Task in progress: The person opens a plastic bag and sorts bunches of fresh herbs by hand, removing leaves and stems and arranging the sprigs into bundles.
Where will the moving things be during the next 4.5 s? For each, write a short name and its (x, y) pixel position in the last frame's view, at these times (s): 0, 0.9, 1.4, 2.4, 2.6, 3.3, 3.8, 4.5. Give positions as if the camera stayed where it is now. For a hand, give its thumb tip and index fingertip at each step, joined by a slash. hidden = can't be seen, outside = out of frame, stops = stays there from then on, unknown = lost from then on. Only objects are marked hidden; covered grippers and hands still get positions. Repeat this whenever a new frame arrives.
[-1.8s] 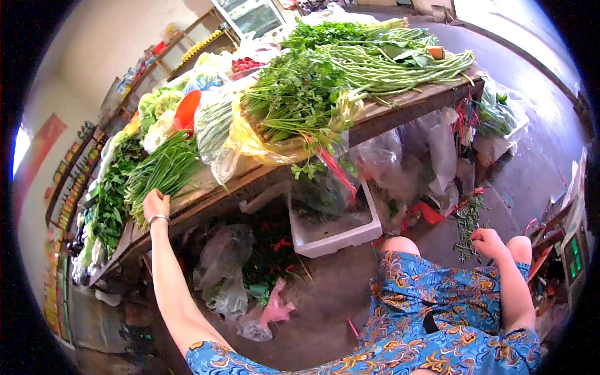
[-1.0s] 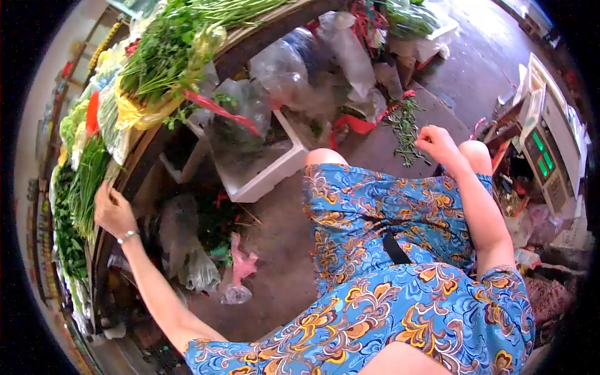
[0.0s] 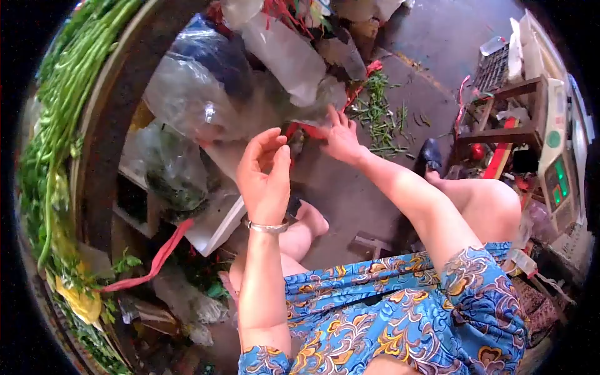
clear plastic bag: (309, 105) (377, 204) (378, 194) (388, 155) (395, 174) (410, 171) (350, 183) (353, 222)
large bunch of cilantro: hidden (395, 205) (371, 206) (358, 211) (386, 232) stops
left hand: (286, 150)/(279, 133) (389, 180)/(385, 161) (368, 164)/(384, 157) (282, 145)/(285, 133) (287, 143)/(289, 136) (296, 142)/(275, 106) (234, 136)/(238, 111) (178, 150)/(189, 126)
right hand: (326, 145)/(318, 127) (359, 147)/(344, 141) (394, 156)/(385, 149) (410, 102)/(402, 106) (438, 86)/(431, 90) (440, 106)/(425, 106) (375, 133)/(365, 86) (384, 140)/(368, 137)

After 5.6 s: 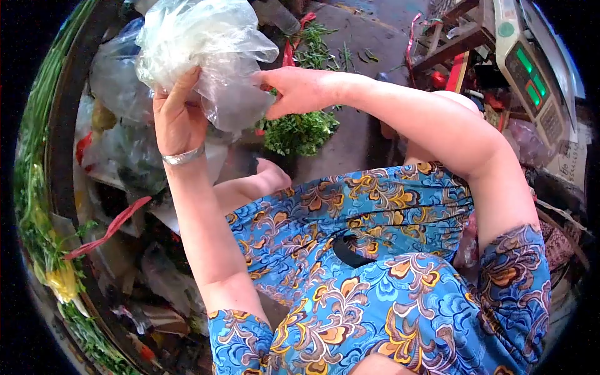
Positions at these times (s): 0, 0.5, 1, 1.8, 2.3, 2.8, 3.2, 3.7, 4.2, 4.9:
clear plastic bag: (208, 58) (154, 87) (158, 125) (146, 132) stops
large bunch of cilantro: (300, 127) (300, 127) (300, 127) (307, 106) (297, 110) (281, 90) (351, 138) (273, 106) (292, 101) (277, 103)
left hand: (190, 67)/(185, 51) (126, 101)/(120, 96) (146, 135)/(124, 135) (319, 118)/(279, 104) (293, 116)/(284, 105) (244, 101)/(243, 83) (266, 118)/(255, 84) (263, 121)/(262, 86) (266, 122)/(264, 93) (269, 124)/(267, 95)
right hand: (270, 113)/(251, 90) (296, 109)/(292, 107) (312, 56)/(308, 53) (375, 32)/(371, 23) (360, 42)/(356, 32) (334, 44)/(331, 40) (266, 79)/(261, 63) (306, 71)/(284, 64) (303, 42)/(287, 44) (305, 36)/(290, 36)

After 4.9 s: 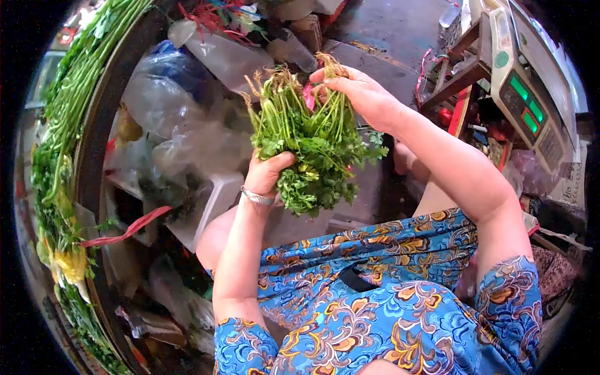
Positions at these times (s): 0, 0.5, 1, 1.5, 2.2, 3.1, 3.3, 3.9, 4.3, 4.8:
large bunch of cilantro: (305, 142) (300, 149) (307, 152) (309, 153) (302, 161) (325, 179) stops
cilantro bundle with roots: hidden hidden hidden hidden (339, 144) (327, 152) (323, 153) (302, 152) (248, 134) (202, 150)
loose cilantro sprigs: hidden hidden hidden hidden hidden hidden hidden hidden (314, 125) (331, 107)
left hand: (293, 157)/(291, 131) (296, 156)/(295, 133) (304, 162)/(301, 141) (312, 156)/(296, 135) (303, 155)/(296, 140) (318, 158)/(309, 126) (332, 157)/(320, 132) (308, 139)/(309, 128) (219, 119)/(229, 112) (164, 141)/(175, 124)
right hand: (326, 82)/(314, 80) (318, 73)/(308, 89) (303, 102)/(307, 99) (309, 109)/(306, 104) (308, 114)/(311, 110) (304, 135)/(302, 133) (300, 135)/(295, 135) (329, 185)/(315, 169) (336, 152)/(328, 140) (349, 113)/(341, 114)

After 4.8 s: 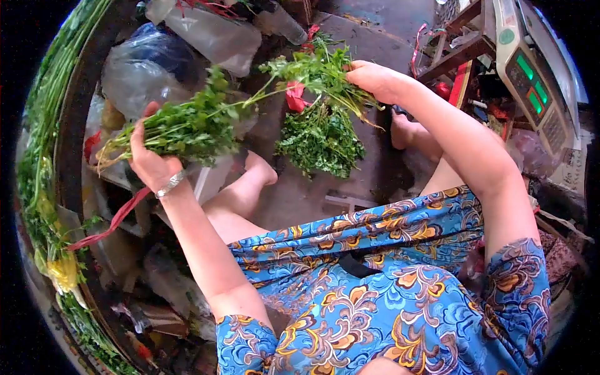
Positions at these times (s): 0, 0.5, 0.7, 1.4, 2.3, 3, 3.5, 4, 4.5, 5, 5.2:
cilantro bundle with roots: (178, 131) (218, 113) (290, 119) (264, 127) (284, 136) (252, 119) (179, 144) (199, 130) (206, 135) (212, 123) (218, 134)
loose cilantro sprigs: (321, 77) (317, 78) (311, 79) (324, 76) (306, 116) hidden hidden hidden hidden hidden hidden
left hand: (137, 126)/(149, 106) (238, 99)/(228, 89) (301, 127)/(305, 109) (255, 95)/(269, 100) (280, 97)/(289, 100) (246, 88)/(256, 88) (140, 116)/(147, 122) (193, 96)/(193, 92) (204, 97)/(203, 91) (226, 87)/(221, 85) (243, 119)/(234, 111)
right hand: (341, 83)/(331, 84) (325, 78)/(321, 88) (315, 86)/(308, 95) (330, 82)/(333, 87) (294, 82)/(294, 85) (287, 156)/(274, 122) (340, 124)/(342, 119) (321, 141)/(331, 134) (318, 132)/(322, 133) (342, 115)/(349, 105) (378, 171)/(372, 153)

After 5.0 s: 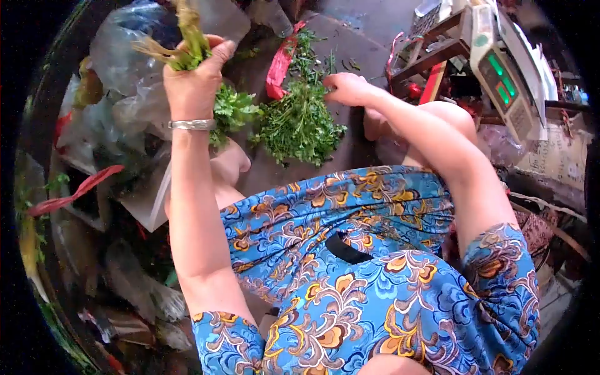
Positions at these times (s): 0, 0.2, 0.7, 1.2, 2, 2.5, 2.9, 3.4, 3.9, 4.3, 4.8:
cilantro bundle with roots: (204, 80) (214, 88) (195, 209) (114, 290) (208, 77) (197, 72) (197, 88) (221, 99) (226, 70) (236, 55) (240, 46)
left hand: (229, 43)/(223, 41) (245, 75)/(237, 66) (215, 211)/(227, 176) (85, 257)/(80, 248) (212, 30)/(210, 31) (207, 43)/(206, 41) (208, 53)/(205, 52) (241, 78)/(235, 72) (238, 55)/(234, 55) (248, 45)/(240, 45) (256, 43)/(243, 41)
right hand: (325, 97)/(331, 90) (370, 145)/(360, 131) (513, 147)/(505, 135) unknown

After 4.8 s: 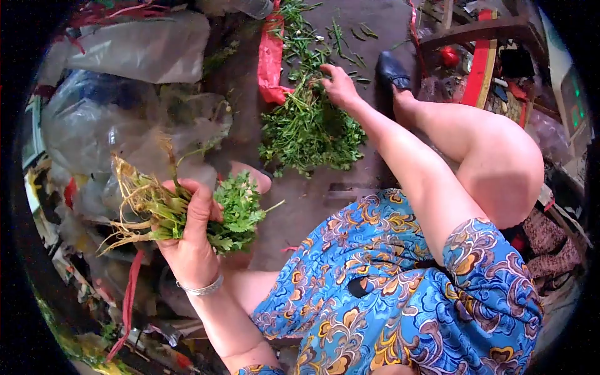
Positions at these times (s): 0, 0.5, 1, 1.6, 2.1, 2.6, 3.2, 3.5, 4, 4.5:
cilantro bundle with roots: (187, 211) (185, 237) (214, 227) (203, 255) (192, 252) (212, 249) (214, 263) (187, 257) (168, 263) (145, 252)
small cilantro bunch with roots: hidden (296, 116) (283, 178) (271, 244) (277, 205) (282, 213) (246, 237) (213, 231) (186, 240) (129, 218)
left hand: (202, 188)/(187, 182) (201, 213)/(188, 206) (233, 216)/(220, 207) (209, 244)/(196, 229) (175, 241)/(171, 227) (218, 244)/(210, 211) (209, 254)/(194, 238) (185, 245)/(170, 238) (142, 260)/(132, 252) (117, 258)/(114, 244)
right hand: (323, 78)/(323, 68) (315, 99)/(319, 97) (284, 167)/(284, 158) (293, 204)/(279, 183) (261, 209)/(248, 185) (259, 207)/(240, 198) (264, 252)/(252, 228) (267, 229)/(234, 201) (277, 181)/(268, 158) (316, 178)/(312, 156)

